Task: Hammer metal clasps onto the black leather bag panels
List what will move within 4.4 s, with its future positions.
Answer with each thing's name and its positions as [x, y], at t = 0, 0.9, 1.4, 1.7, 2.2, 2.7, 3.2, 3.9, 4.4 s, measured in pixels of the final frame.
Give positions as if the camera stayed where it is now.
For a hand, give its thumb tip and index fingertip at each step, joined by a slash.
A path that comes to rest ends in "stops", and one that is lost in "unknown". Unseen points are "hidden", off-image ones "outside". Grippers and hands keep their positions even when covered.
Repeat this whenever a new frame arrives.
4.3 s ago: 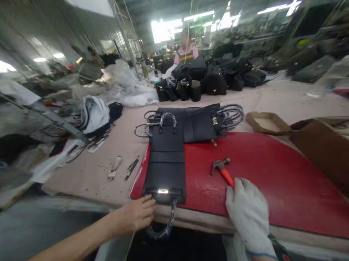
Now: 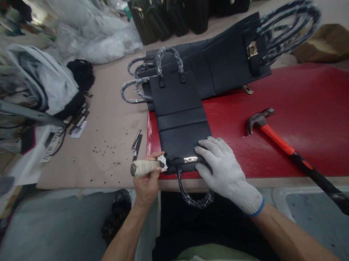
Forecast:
claw hammer with orange and black handle: [289, 151] [289, 151] [289, 151] [289, 151] [289, 151] [289, 151] [317, 159] [230, 177] [267, 145]
punch tool wrapped in white tape: [148, 167] [144, 164] [149, 167] [151, 169] [154, 165] [161, 162] [166, 158] [165, 158] [163, 161]
left hand: [161, 165]/[159, 161] [158, 164]/[155, 159] [162, 166]/[158, 162] [163, 167]/[161, 164] [165, 165]/[164, 159] [169, 165]/[170, 157] stops
right hand: [199, 162]/[196, 150] [199, 162]/[196, 150] [200, 163]/[195, 150] [200, 163]/[196, 150] [200, 162]/[196, 151] [260, 150]/[263, 134] [308, 151]/[298, 153] [239, 198]/[240, 201] [266, 146]/[267, 140]

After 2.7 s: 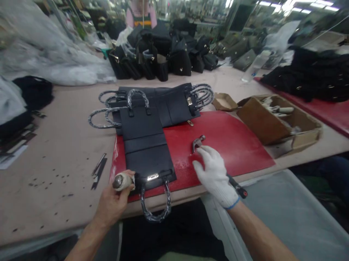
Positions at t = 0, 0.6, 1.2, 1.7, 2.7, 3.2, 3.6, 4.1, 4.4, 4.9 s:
claw hammer with orange and black handle: [215, 165] [216, 163] [164, 176] [203, 158] stops
punch tool wrapped in white tape: [123, 181] [123, 180] [122, 180] [123, 183] [142, 176] [160, 172] [162, 172] [160, 174] [162, 169] [164, 166]
left hand: [131, 183]/[133, 176] [133, 181]/[136, 175] [132, 181]/[136, 176] [132, 183]/[134, 175] [150, 178]/[147, 173] [165, 174]/[162, 170] [165, 175]/[162, 171] [164, 176]/[162, 172] [164, 173]/[164, 168] [165, 172]/[165, 167]
right hand: [196, 161]/[196, 151] [211, 159]/[210, 161] [162, 182]/[168, 188] [201, 159]/[202, 155] [171, 178]/[169, 164] stops

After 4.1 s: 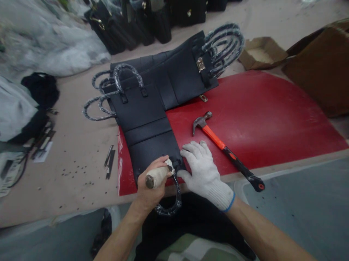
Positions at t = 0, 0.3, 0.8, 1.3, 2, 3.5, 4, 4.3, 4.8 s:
claw hammer with orange and black handle: [222, 146] [222, 146] [222, 146] [225, 149] [230, 187] [221, 149] stops
punch tool wrapped in white tape: [159, 175] [160, 169] [163, 163] [169, 158] [173, 157] [82, 160] [87, 166] [87, 172] [87, 172]
left hand: [169, 172]/[167, 166] [170, 168]/[169, 163] [171, 166]/[171, 160] [173, 165]/[175, 160] [174, 165]/[176, 164] [102, 160]/[103, 158] [96, 171]/[94, 172] [151, 174]/[150, 173] [134, 182]/[147, 178]
right hand: [181, 169]/[179, 154] [181, 170]/[180, 154] [180, 170]/[178, 156] [227, 156]/[229, 152] [237, 202]/[248, 213] [178, 171]/[174, 153] [181, 168]/[175, 157] [175, 167]/[170, 162] [171, 169]/[171, 169]

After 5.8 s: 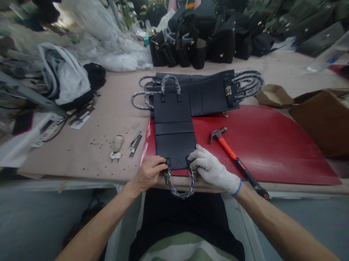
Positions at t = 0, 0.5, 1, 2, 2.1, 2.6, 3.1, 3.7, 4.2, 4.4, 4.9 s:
flat dark metal chisel punch: [135, 146] [135, 146] [136, 142] [164, 153] [164, 153] [166, 154] [166, 156] [162, 150] [163, 153] [166, 154] [166, 155]
left hand: [159, 166]/[168, 168] [159, 165]/[167, 163] [138, 148]/[133, 151] [170, 156]/[167, 153] [170, 157]/[167, 154] [171, 157]/[169, 154] [171, 158]/[171, 157] [168, 153]/[161, 150] [169, 155]/[165, 154] [171, 157]/[168, 154] [171, 157]/[169, 155]
right hand: [201, 166]/[192, 170] [190, 167]/[184, 155] stops

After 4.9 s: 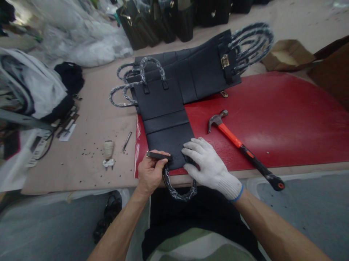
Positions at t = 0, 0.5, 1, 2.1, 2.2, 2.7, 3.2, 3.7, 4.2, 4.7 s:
claw hammer with orange and black handle: [239, 144] [239, 144] [239, 144] hidden [202, 183] [230, 151] [216, 148] stops
flat dark metal chisel punch: [159, 156] [163, 156] [166, 155] [170, 154] [169, 156] [169, 154] [168, 161] [152, 152] [164, 155] [166, 154]
left hand: [165, 157]/[163, 155] [168, 158]/[169, 156] [170, 158]/[173, 157] [171, 159]/[174, 156] [170, 158]/[174, 156] [170, 159]/[173, 155] [170, 161]/[171, 158] [159, 154]/[157, 152] [170, 157]/[172, 155] [172, 157]/[174, 155]
right hand: [187, 164]/[181, 152] [187, 164]/[182, 153] [225, 145]/[226, 133] unknown

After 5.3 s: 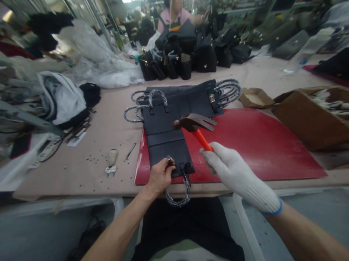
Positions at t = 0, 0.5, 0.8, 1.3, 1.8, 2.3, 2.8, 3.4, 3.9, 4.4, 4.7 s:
claw hammer with orange and black handle: [210, 151] [215, 159] [207, 166] [228, 155] [222, 159] [211, 159] stops
flat dark metal chisel punch: [170, 160] [170, 160] [171, 161] [171, 161] [171, 163] [178, 167] [125, 155] [125, 162] [125, 167] stops
thin round steel hole punch: [131, 151] [131, 151] [131, 151] [131, 151] [131, 151] [131, 151] [131, 151] [131, 151] [126, 144] [164, 158] [163, 159]
left hand: [171, 166]/[174, 164] [172, 165]/[175, 165] [172, 165]/[175, 164] [172, 167]/[175, 165] [172, 166]/[174, 166] [174, 169]/[176, 167] [129, 157]/[129, 156] [129, 155]/[128, 156] [129, 143]/[129, 144] [168, 159]/[167, 160] [167, 160]/[166, 160]
right hand: [205, 152]/[210, 161] [207, 160]/[215, 172] [202, 165]/[208, 173] [212, 159]/[214, 169] [219, 159]/[223, 163] [182, 169]/[181, 157] stops

